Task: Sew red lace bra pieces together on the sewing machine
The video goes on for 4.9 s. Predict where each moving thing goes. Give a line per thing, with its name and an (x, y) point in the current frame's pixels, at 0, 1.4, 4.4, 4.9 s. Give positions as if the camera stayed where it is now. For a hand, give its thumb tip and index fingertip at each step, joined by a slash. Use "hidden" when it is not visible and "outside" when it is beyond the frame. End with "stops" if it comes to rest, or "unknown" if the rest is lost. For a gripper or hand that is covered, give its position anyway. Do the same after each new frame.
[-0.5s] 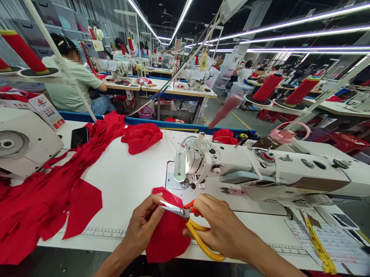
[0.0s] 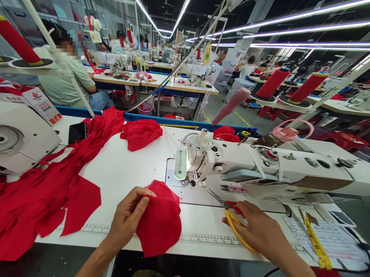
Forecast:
red fabric bra piece: (159, 218) (141, 215) outside (177, 213)
scissors with red and yellow handles: (231, 212) (259, 219) stops
left hand: (148, 196)/(154, 198) (121, 201)/(126, 200) (155, 276)/(147, 272) (124, 210)/(135, 198)
right hand: (225, 215)/(233, 212) (156, 204)/(158, 211) outside (233, 219)/(220, 209)

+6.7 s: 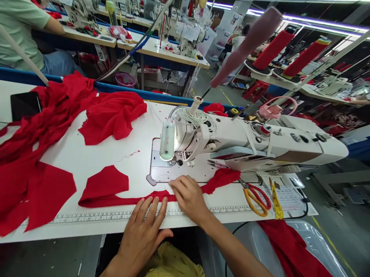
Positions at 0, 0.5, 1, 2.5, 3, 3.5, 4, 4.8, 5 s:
red fabric bra piece: (162, 195) (163, 197) (165, 198) (158, 202) (159, 217) stops
left hand: (171, 227)/(167, 201) (169, 229)/(166, 203) (161, 222)/(163, 203) (146, 201)/(155, 198) (146, 216)/(155, 211) (147, 223)/(154, 211) (148, 228)/(154, 218) (151, 230)/(155, 224) (153, 228)/(156, 221)
right hand: (177, 184)/(170, 183) (169, 188)/(171, 192) (191, 187)/(180, 184) (167, 204)/(163, 197) (171, 217)/(163, 210) (170, 217)/(163, 209) (173, 216)/(161, 209) (171, 218)/(166, 209) (171, 217)/(168, 212)

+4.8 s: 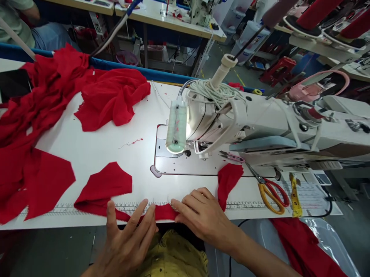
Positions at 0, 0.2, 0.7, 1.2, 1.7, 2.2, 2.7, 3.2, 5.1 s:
red fabric bra piece: (164, 212) (163, 211) (158, 213) (165, 194) (168, 206) (164, 206) (146, 208) (146, 207) (183, 201)
left hand: (155, 224)/(159, 218) (157, 222)/(160, 215) (149, 215)/(151, 200) (161, 198)/(158, 202) (168, 194)/(165, 203) (163, 193)/(160, 184) (144, 194)/(145, 197) (147, 192)/(146, 199) (154, 181)/(150, 187)
right hand: (176, 213)/(171, 203) (177, 213)/(173, 207) (172, 206)/(172, 213) (170, 208)/(168, 186) (171, 218)/(171, 207) (159, 215)/(169, 205) (149, 200)/(147, 189) (151, 200)/(147, 190) (277, 197)/(271, 192)

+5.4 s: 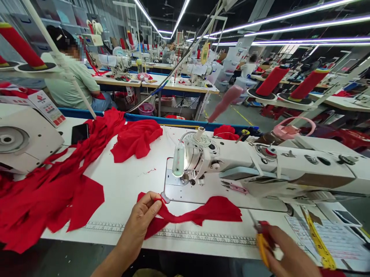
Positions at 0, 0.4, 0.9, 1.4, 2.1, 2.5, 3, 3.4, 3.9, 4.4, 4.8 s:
red fabric bra piece: (182, 217) (166, 217) (163, 216) (166, 215) (180, 212) (182, 212) (181, 211) (185, 211) (184, 214) (173, 214) (166, 213)
scissors with red and yellow handles: (245, 223) (183, 222) (179, 222) (186, 221) (269, 218) (275, 223) stops
left hand: (163, 198)/(160, 206) (159, 201)/(158, 207) (159, 200)/(158, 205) (159, 204)/(159, 206) (154, 197)/(151, 201) (165, 195)/(164, 197) (149, 209)/(152, 196) (169, 227)/(175, 210) (178, 241)/(182, 215) (144, 243)/(152, 231) (148, 239)/(151, 219)

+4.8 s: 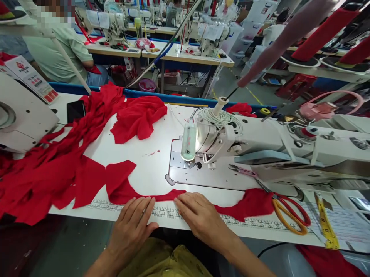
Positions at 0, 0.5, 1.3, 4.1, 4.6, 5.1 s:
red fabric bra piece: (171, 195) (177, 196) (183, 191) hidden hidden hidden
left hand: (153, 219)/(156, 201) (148, 214)/(153, 198) (180, 217)/(184, 192) (173, 160)/(172, 159) (168, 159)/(170, 159) (166, 157)/(168, 158)
right hand: (186, 209)/(175, 201) (218, 216)/(208, 207) (217, 207)/(207, 200) unknown

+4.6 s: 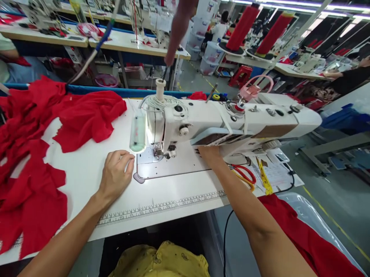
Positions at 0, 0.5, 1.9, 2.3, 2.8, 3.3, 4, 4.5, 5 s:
pink thread snips: (198, 152) (198, 152) (198, 152) (198, 152) (181, 160) (164, 168) (178, 161) (186, 157) (186, 157)
left hand: (132, 159)/(135, 158) (127, 158)/(132, 158) (153, 166)/(147, 174) (155, 169)/(147, 176) (150, 165)/(148, 174) (151, 163)/(146, 174) (152, 166)/(148, 172) (145, 173)/(151, 168) (147, 178)/(154, 172)
right hand: (194, 151)/(195, 144) (195, 153)/(192, 152) (159, 159)/(157, 167) (153, 165)/(153, 170) (209, 154)/(203, 154) (165, 170)/(166, 169) (174, 159)/(174, 155) (153, 161)/(151, 166) (155, 166)/(150, 162)

